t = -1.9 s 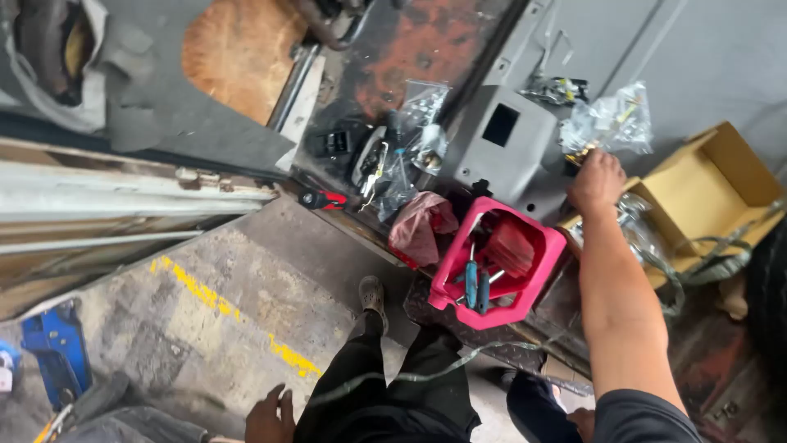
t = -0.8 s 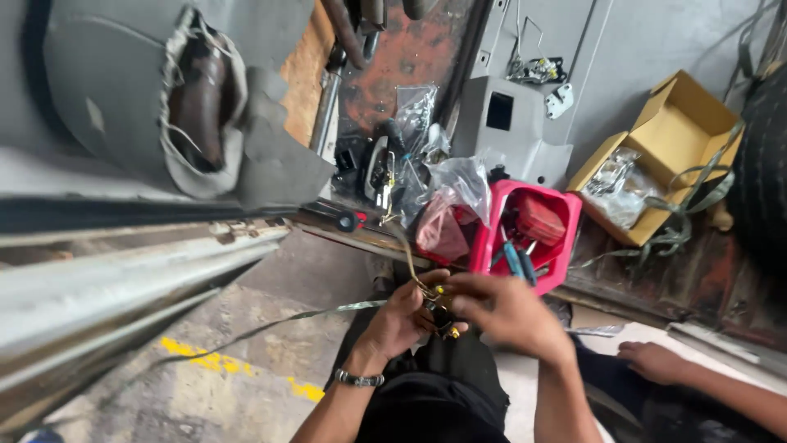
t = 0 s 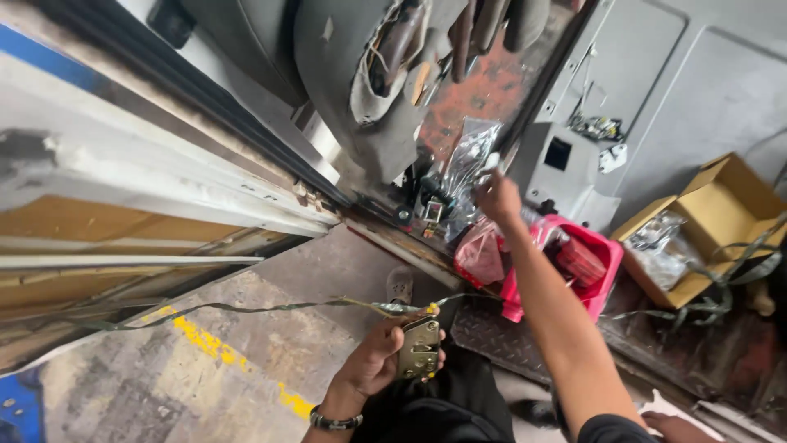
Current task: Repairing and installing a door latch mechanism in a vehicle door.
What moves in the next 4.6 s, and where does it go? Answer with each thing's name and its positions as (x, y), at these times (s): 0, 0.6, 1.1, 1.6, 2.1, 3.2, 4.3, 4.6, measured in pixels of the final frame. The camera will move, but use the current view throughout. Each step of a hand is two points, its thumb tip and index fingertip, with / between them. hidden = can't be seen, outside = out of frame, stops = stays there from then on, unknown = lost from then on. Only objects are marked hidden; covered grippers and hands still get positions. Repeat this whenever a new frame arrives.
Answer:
brass door latch with rod: (419, 348) (402, 385) (471, 319) (560, 351) (567, 353) (599, 358) (581, 311) (583, 320)
black and teal screwdriver: (484, 180) (459, 180) (558, 309) (481, 324) (484, 316) (523, 323) (528, 303) (516, 329)
left hand: (394, 331)/(433, 312) (378, 380)/(407, 354) (463, 286)/(498, 294) (553, 319)/(591, 313) (566, 334)/(593, 315) (613, 361)/(640, 332) (595, 326)/(606, 297) (593, 338)/(602, 310)
right hand: (481, 184)/(487, 171) (471, 193)/(479, 197) (698, 344)/(665, 350) (563, 414)/(542, 404) (515, 441)/(539, 380) outside (621, 421)/(639, 389) (604, 415)/(582, 376)

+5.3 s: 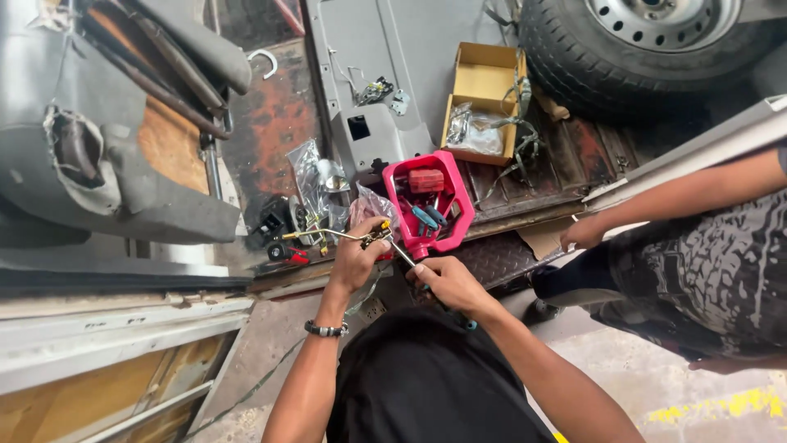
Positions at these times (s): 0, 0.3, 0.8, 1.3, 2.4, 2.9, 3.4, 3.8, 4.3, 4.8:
brass door latch with rod: (376, 236) (383, 244) (368, 261) (369, 263) (364, 266) (354, 261) (354, 235) (356, 234) (349, 250) (338, 247)
black and teal screwdriver: (433, 288) (432, 293) (395, 271) (394, 270) (386, 274) (375, 265) (427, 232) (427, 234) (394, 284) (381, 278)
left hand: (384, 243)/(385, 220) (392, 254)/(391, 234) (369, 256)/(370, 247) (374, 258)/(373, 247) (368, 264)/(370, 252) (358, 257)/(356, 246) (355, 232)/(356, 222) (356, 229)/(357, 213) (340, 230)/(351, 217) (339, 226)/(348, 222)
right hand: (416, 269)/(412, 279) (409, 278)/(408, 284) (397, 275)/(401, 278) (394, 272)/(402, 271) (378, 271)/(381, 265) (370, 263)/(372, 263) (369, 233)/(381, 244) (369, 230)/(375, 235) (377, 229)/(380, 234) (374, 294)/(378, 253)

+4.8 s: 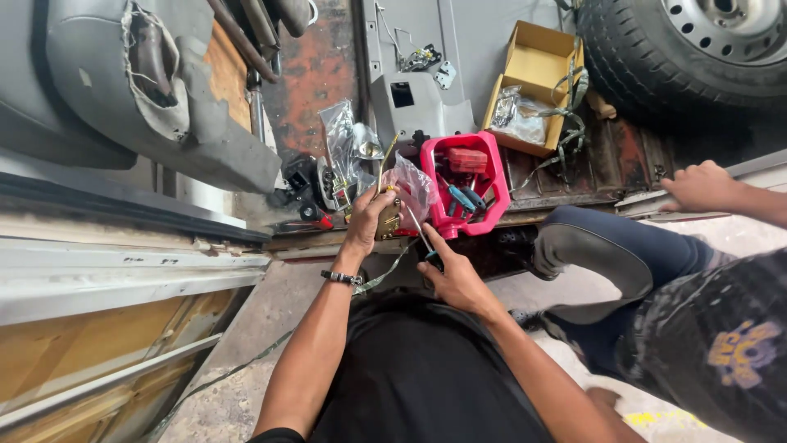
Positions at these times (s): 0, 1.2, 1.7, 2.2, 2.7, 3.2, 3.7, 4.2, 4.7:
brass door latch with rod: (386, 213) (392, 206) (394, 210) (390, 214) (374, 210) (373, 214) (401, 187) stops
black and teal screwdriver: (429, 250) (437, 247) (425, 231) (411, 224) (437, 247) (462, 269) (455, 240) (464, 246) (449, 259)
clear plastic bag: (412, 186) (412, 186) (412, 186) (412, 186) (411, 179) (420, 170) stops
left hand: (391, 192)/(399, 189) (405, 200)/(404, 200) (406, 208)/(401, 205) (399, 211)/(393, 213) (380, 199)/(379, 210) (363, 189)/(371, 190) (392, 151)/(405, 155) (404, 154)/(416, 157) (414, 167)/(420, 176)
right hand: (421, 265)/(427, 224) (426, 235)/(429, 249) (421, 229)/(420, 237) (402, 222)/(405, 218) (410, 193)/(414, 195) (441, 223)/(430, 232) (455, 260)/(443, 225) (459, 242)/(440, 223) (438, 236)/(428, 237)

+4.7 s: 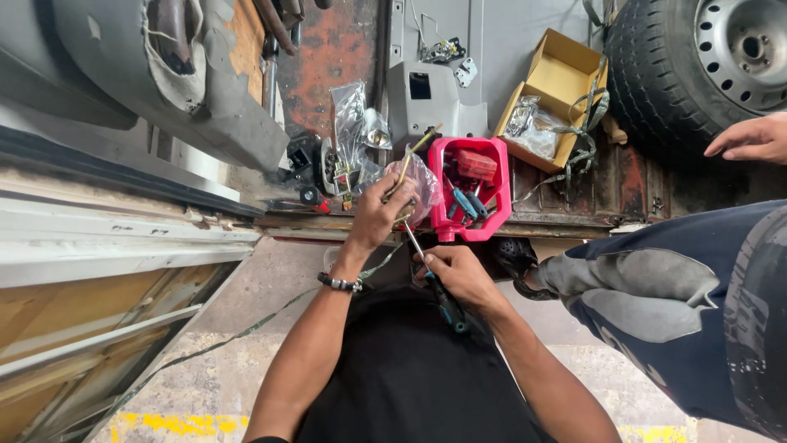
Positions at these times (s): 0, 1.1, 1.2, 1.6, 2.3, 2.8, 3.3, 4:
brass door latch with rod: (398, 204) (395, 199) (397, 200) (395, 199) (387, 199) (379, 200) (387, 200) (377, 206)
black and teal screwdriver: (434, 279) (432, 275) (435, 278) (438, 273) (438, 269) (438, 267) (431, 254) (435, 248)
left hand: (410, 186)/(415, 194) (408, 191)/(407, 195) (412, 193)/(408, 197) (409, 192)/(406, 194) (398, 185)/(397, 195) (387, 187)/(389, 195) (390, 184)/(393, 195) (368, 174)/(373, 187)
right hand: (426, 255)/(416, 253) (405, 236)/(402, 248) (404, 236)/(403, 247) (403, 230)/(401, 242) (402, 225)/(403, 224) (402, 220)/(405, 218) (404, 214)/(407, 221) (426, 259)/(425, 239)

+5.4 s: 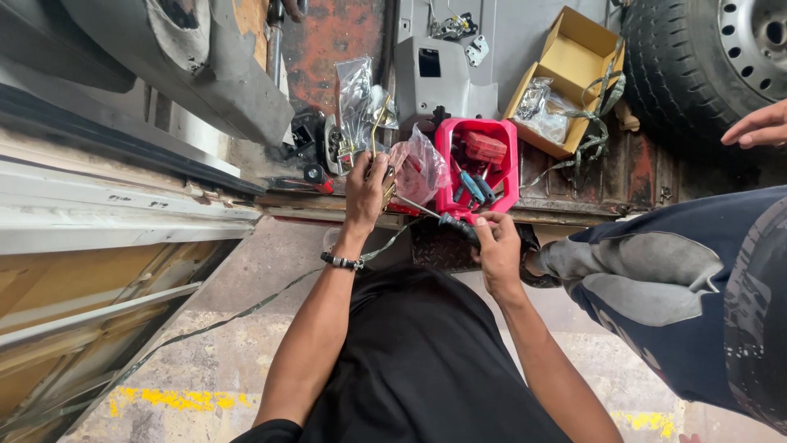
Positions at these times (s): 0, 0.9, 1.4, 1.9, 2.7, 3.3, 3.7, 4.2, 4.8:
brass door latch with rod: (382, 185) (380, 195) (383, 205) (382, 204) (382, 202) (381, 200) (376, 200) (374, 198) (386, 200)
black and teal screwdriver: (448, 220) (445, 235) (451, 236) (439, 227) (438, 227) (428, 219) (429, 222) (429, 225) (462, 202)
left hand: (380, 157)/(386, 167) (378, 166)/(382, 179) (370, 170)/(379, 176) (367, 171)/(377, 176) (370, 167)/(380, 173) (372, 166)/(381, 175) (370, 166)/(379, 175) (369, 162)/(375, 172) (374, 167)/(386, 176)
right hand: (483, 217)/(478, 217) (467, 251)/(464, 222) (472, 263)/(456, 227) (459, 254)/(447, 218) (456, 253)/(444, 215) (459, 248)/(435, 215) (438, 245)/(430, 219) (433, 241)/(430, 213) (437, 216)/(446, 216)

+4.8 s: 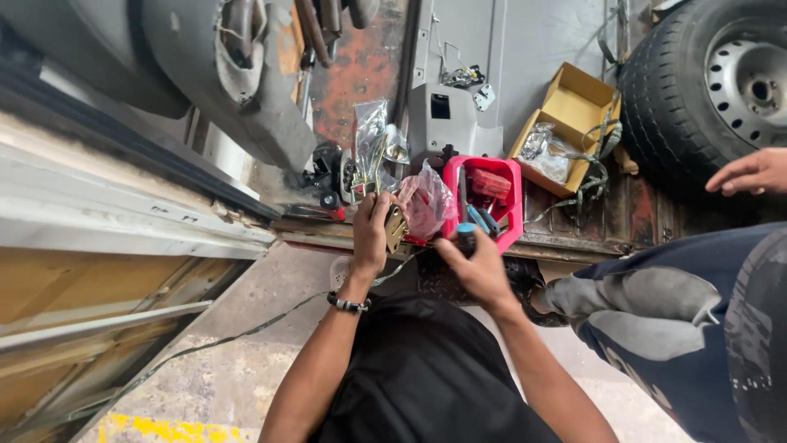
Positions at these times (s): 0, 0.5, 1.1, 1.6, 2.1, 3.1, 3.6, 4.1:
brass door latch with rod: (393, 226) (407, 224) (395, 227) (389, 226) (387, 226) (384, 221) (397, 237) (408, 258)
black and teal screwdriver: (465, 230) (433, 228) (431, 229) (427, 230) (432, 223) (442, 280) (446, 288) (451, 313)
left hand: (383, 195)/(394, 204) (400, 202)/(410, 210) (361, 203)/(395, 206) (350, 204)/(389, 205) (350, 203)/(381, 202) (360, 189)/(382, 195) (386, 200)/(403, 213) (401, 230)/(410, 245)
right hand: (441, 243)/(450, 243) (417, 240)/(423, 235) (413, 235)/(413, 234) (410, 240)/(413, 234) (412, 231)/(412, 225) (451, 301)/(454, 275) (455, 311)/(452, 284) (457, 314)/(451, 290)

